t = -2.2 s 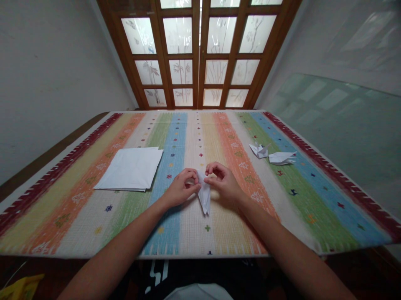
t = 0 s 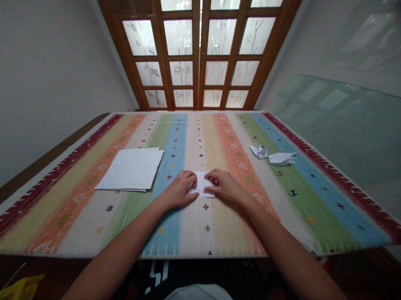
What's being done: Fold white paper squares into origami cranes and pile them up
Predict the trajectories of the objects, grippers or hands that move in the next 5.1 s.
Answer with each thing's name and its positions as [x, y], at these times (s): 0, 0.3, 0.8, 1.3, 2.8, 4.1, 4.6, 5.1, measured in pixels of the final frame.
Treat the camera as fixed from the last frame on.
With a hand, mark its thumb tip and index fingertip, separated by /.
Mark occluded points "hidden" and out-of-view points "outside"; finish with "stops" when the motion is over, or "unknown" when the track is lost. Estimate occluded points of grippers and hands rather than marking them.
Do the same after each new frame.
partly folded white origami paper: [202, 184] [202, 185] [203, 182] [203, 179] [199, 178] [200, 176] [199, 176] [203, 178]
left hand: [196, 194]/[196, 191] [199, 197]/[202, 186] [203, 193]/[203, 173] [203, 192]/[200, 168] [200, 185]/[200, 171] [200, 188]/[202, 169] [198, 185]/[199, 169] [196, 187]/[200, 169]
right hand: [205, 190]/[203, 180] [208, 196]/[202, 173] [205, 181]/[209, 164] [203, 180]/[205, 184] [200, 188]/[199, 189] [200, 190]/[197, 190] [201, 188]/[198, 182] [206, 177]/[206, 164]

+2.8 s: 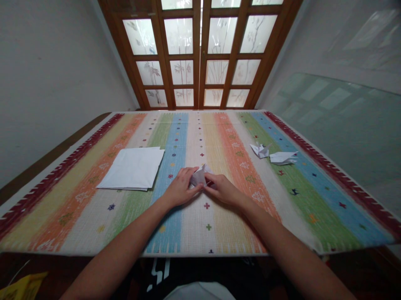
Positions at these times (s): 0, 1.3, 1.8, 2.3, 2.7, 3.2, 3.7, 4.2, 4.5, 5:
partly folded white origami paper: [200, 178] [201, 176] [201, 175] [204, 178] [206, 183] [207, 185] [205, 185] [208, 190] stops
left hand: [202, 185]/[202, 170] [201, 187]/[203, 169] [199, 184]/[201, 168] [198, 186]/[201, 169] [199, 188]/[206, 173] [198, 188]/[206, 174] [196, 184]/[203, 173] [200, 188]/[208, 176] [197, 191]/[206, 179] [200, 195]/[204, 193]
right hand: [202, 188]/[201, 188] [201, 189]/[198, 189] [203, 187]/[199, 181] [207, 176]/[207, 163] [210, 175]/[206, 172] [210, 176]/[212, 178] [203, 185]/[204, 180] [207, 178]/[202, 178] [211, 182]/[207, 185] [208, 193]/[205, 184]

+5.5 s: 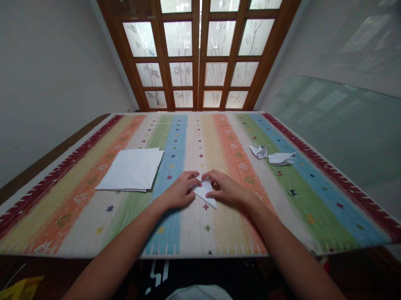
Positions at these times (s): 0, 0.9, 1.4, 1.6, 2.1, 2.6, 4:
partly folded white origami paper: [204, 193] [203, 190] [202, 190] [202, 188] [202, 187] [202, 186] [198, 178]
left hand: [191, 192]/[202, 188] [198, 189]/[199, 188] [195, 182]/[196, 185] [193, 182]/[197, 176] [196, 184]/[198, 185] [196, 184]/[192, 182] [195, 176]/[196, 174]
right hand: [207, 196]/[201, 182] [207, 193]/[206, 190] [208, 186]/[204, 183] [207, 182]/[202, 174] [206, 184]/[210, 183] [204, 182]/[207, 179] [209, 181]/[204, 180]

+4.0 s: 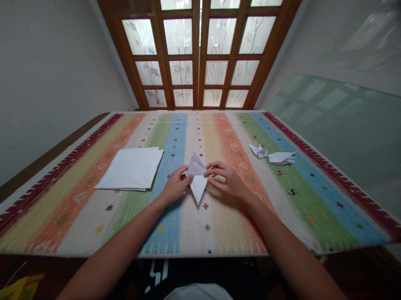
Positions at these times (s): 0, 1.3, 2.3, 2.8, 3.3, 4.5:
partly folded white origami paper: [197, 178] [202, 177] [200, 182] [199, 182] [200, 181] [202, 186]
left hand: [194, 176]/[195, 173] [200, 182]/[193, 179] [194, 184]/[197, 187] [197, 193]/[195, 193] [197, 191]/[197, 192] [192, 186]/[196, 189]
right hand: [209, 180]/[203, 180] [208, 173]/[211, 174] [206, 187]/[202, 187] [204, 188]/[202, 189] [204, 190]/[201, 193] [206, 184]/[203, 183]

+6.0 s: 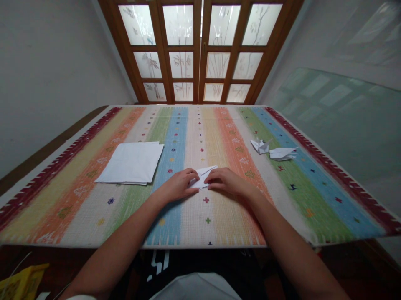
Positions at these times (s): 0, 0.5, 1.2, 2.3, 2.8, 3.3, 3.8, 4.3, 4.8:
left hand: [197, 191]/[200, 183] [195, 185]/[196, 188] [196, 186]/[193, 189] [195, 178]/[201, 175] [198, 185]/[207, 172] [198, 179]/[198, 179] [198, 179]/[198, 181] [195, 177]/[195, 178] [194, 177]/[197, 179]
right hand: [207, 187]/[204, 186] [205, 181]/[203, 181] [211, 178]/[207, 168] [211, 180]/[202, 176] [203, 190]/[206, 181] [204, 183]/[206, 181] [209, 176]/[208, 180] [208, 172]/[209, 173] [207, 172]/[202, 174]

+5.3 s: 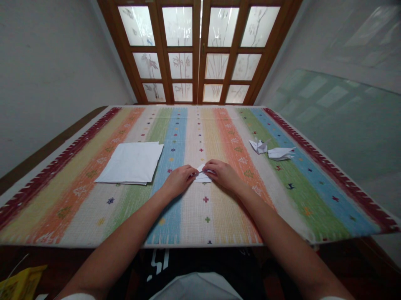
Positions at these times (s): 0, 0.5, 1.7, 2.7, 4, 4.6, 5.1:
partly folded white origami paper: [202, 174] [201, 174] [203, 171] [207, 186] [202, 187] [200, 188] [200, 180]
left hand: [194, 177]/[199, 176] [193, 177]/[196, 180] [202, 183]/[205, 177] [198, 185]/[196, 187] [193, 181]/[197, 181] [189, 184]/[195, 186] [196, 185]/[196, 185]
right hand: [206, 173]/[201, 172] [205, 172]/[204, 175] [207, 172]/[205, 175] [210, 181]/[207, 176] [205, 179]/[201, 180] [198, 201]/[202, 190] [203, 187]/[207, 187]

